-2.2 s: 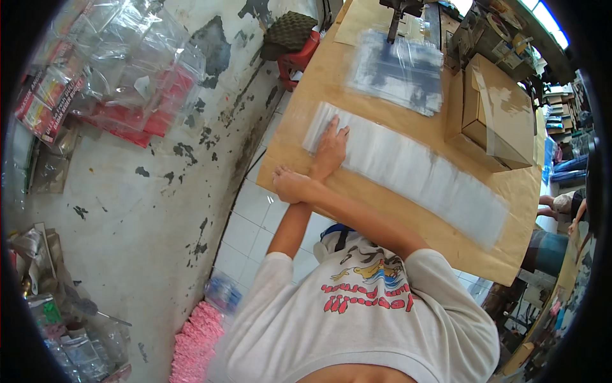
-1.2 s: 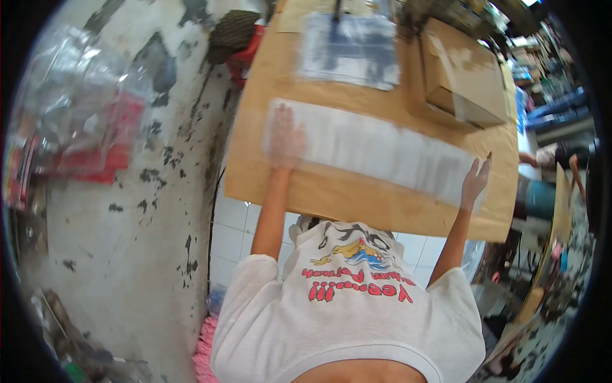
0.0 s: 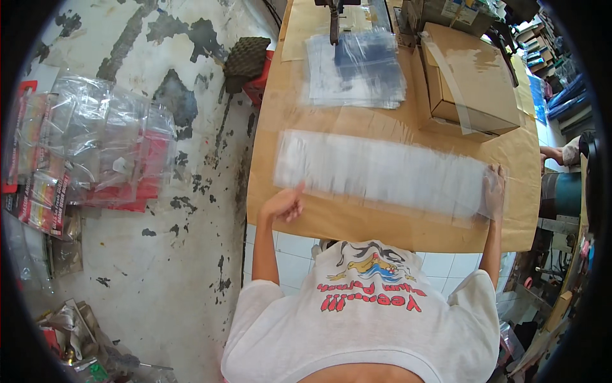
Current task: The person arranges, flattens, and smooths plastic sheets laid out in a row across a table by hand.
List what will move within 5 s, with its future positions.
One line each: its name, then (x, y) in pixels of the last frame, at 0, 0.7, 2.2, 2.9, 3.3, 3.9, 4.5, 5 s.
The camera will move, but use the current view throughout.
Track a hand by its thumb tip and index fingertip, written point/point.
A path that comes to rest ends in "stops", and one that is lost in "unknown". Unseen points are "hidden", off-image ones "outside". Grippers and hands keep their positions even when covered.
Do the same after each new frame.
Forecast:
long clear plastic sheets: (387, 173) (388, 173) (397, 172) (395, 172) (402, 169) (393, 169) (394, 173) (397, 174)
left hand: (303, 184)/(299, 209) (310, 149)/(304, 131) (289, 164)/(287, 158) (314, 191)/(304, 162) (324, 157)/(314, 142) (321, 157)/(308, 138) (311, 161)/(301, 144) (300, 171)/(294, 160)
right hand: (488, 177)/(493, 165) (488, 186)/(491, 172) (492, 200)/(499, 190) (476, 221)/(474, 211) (314, 160)/(311, 150) (259, 153)/(268, 133) (491, 172)/(507, 162) (487, 189)/(497, 183)

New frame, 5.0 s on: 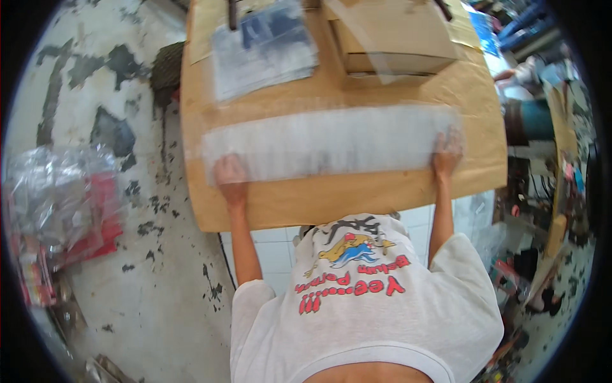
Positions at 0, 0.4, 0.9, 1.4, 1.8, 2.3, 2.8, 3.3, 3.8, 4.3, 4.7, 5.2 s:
long clear plastic sheets: (335, 142) (330, 140) (333, 140) (334, 136) (315, 139) (325, 141) (309, 143) (331, 143) (333, 143) (330, 143) (330, 142) (339, 141)
left hand: (238, 165)/(231, 156) (249, 184)/(235, 165) (232, 165)/(225, 160) (242, 157)/(227, 148) (251, 156)/(229, 144) (253, 143)/(234, 135) (250, 149)/(224, 140) (251, 166)/(230, 141) (231, 156)/(229, 143) (237, 168)/(228, 183) (235, 156)/(224, 150) (236, 155)/(226, 148)
right hand: (442, 134)/(452, 126) (455, 133)/(462, 130) (455, 137)/(459, 130) (458, 137)/(462, 130) (292, 187)/(279, 176) (190, 175)/(191, 155) (361, 130)/(388, 102) (436, 130)/(459, 128) (418, 142)/(435, 133) (417, 145)/(424, 125) (417, 134)/(419, 124) (459, 146)/(464, 144)

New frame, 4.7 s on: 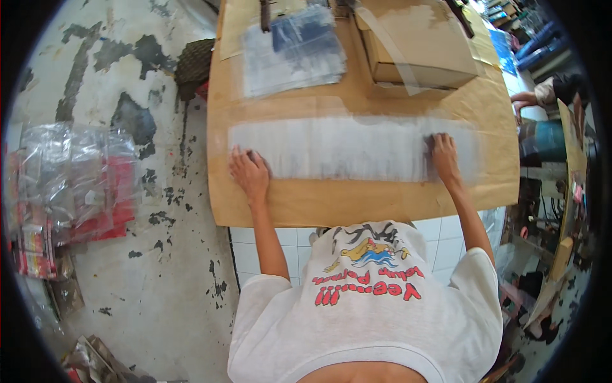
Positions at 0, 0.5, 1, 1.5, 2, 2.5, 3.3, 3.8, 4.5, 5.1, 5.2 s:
long clear plastic sheets: (350, 148) (359, 148) stops
left hand: (256, 154)/(246, 148) (257, 154)/(248, 146) (258, 152)/(247, 142) (259, 152)/(247, 143) (261, 153)/(247, 145) (256, 155)/(242, 152) (262, 159)/(247, 148) (265, 158)/(256, 146) (273, 154)/(258, 143) (260, 154)/(243, 150) (262, 154)/(243, 150)
right hand: (433, 146)/(435, 136) (472, 160)/(477, 158) (473, 157)/(471, 162) (424, 154)/(420, 151) (444, 128)/(449, 115) (459, 136)/(463, 120) (448, 158)/(452, 139) (468, 149)/(474, 137) (465, 174)/(473, 157) (468, 142)/(479, 132) (472, 143)/(481, 133)

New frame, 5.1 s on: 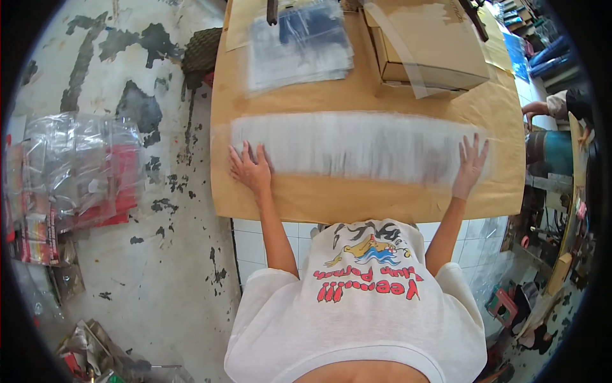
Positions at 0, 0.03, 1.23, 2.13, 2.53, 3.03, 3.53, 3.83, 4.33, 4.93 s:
left hand: (262, 147)/(245, 142) (263, 147)/(245, 142) (297, 126)/(282, 123) (252, 124)/(244, 127) (249, 121)/(241, 129) (247, 120)/(238, 132) (254, 127)/(248, 139) (261, 140)/(249, 147) (257, 149)/(250, 149) (258, 144)/(245, 149)
right hand: (474, 148)/(486, 138) (477, 149)/(488, 139) (484, 149)/(488, 139) (465, 138)/(469, 124) (468, 132)/(470, 117) (461, 129)/(460, 116) (451, 134)/(448, 120) (451, 132)/(455, 122) stops

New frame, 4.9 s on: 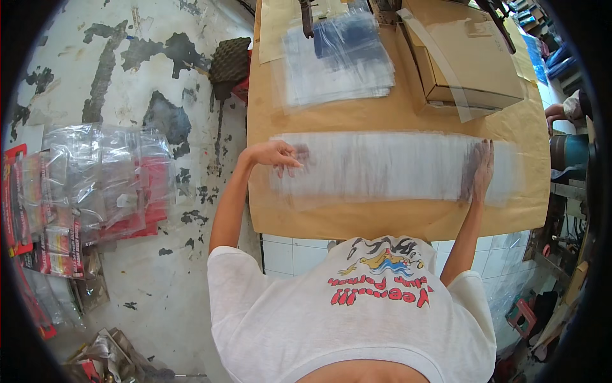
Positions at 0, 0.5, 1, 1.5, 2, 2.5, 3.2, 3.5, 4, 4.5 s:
long clear plastic sheets: (394, 167) (387, 166) (387, 163) (395, 162) (391, 164) (388, 163) (382, 162) (376, 163) (376, 161) (361, 164)
left hand: (299, 162)/(285, 167) (298, 170)/(291, 173) (286, 157)/(267, 160) (281, 166)/(268, 167) (277, 153)/(256, 156) (290, 137)/(280, 131) (326, 159)/(306, 141) (326, 153)/(307, 137) (321, 148)/(292, 137) (320, 150)/(293, 139)
right hand: (487, 149)/(488, 139) (490, 150)/(489, 140) (520, 156)/(514, 142) (509, 147)/(506, 140) (512, 153)/(509, 143) (512, 151)/(506, 140) (479, 200)/(483, 181) (329, 226)/(319, 213) (253, 177)/(255, 158) (375, 134)/(395, 109)

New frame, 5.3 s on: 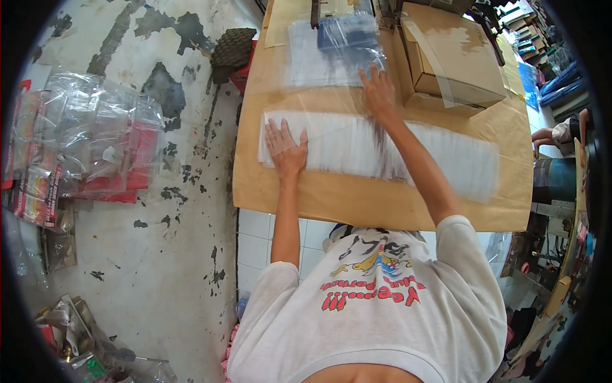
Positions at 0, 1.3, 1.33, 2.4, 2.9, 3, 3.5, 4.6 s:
long clear plastic sheets: (368, 144) (389, 147) (389, 147) (387, 150) (381, 151) (384, 150) (369, 149) (375, 147)
left hand: (305, 132)/(282, 120) (303, 134)/(286, 119) (303, 134)/(286, 119) (298, 140)/(290, 122) (302, 176)/(303, 165) (314, 152)/(310, 136) (300, 135)/(294, 126) (312, 128)/(301, 115)
right hand: (371, 86)/(365, 73) (449, 158)/(451, 149) (448, 156)/(451, 148) (486, 182)/(485, 165) (488, 183)/(486, 165) (489, 184)/(486, 167) (445, 168)/(438, 144) (248, 161)/(252, 145)

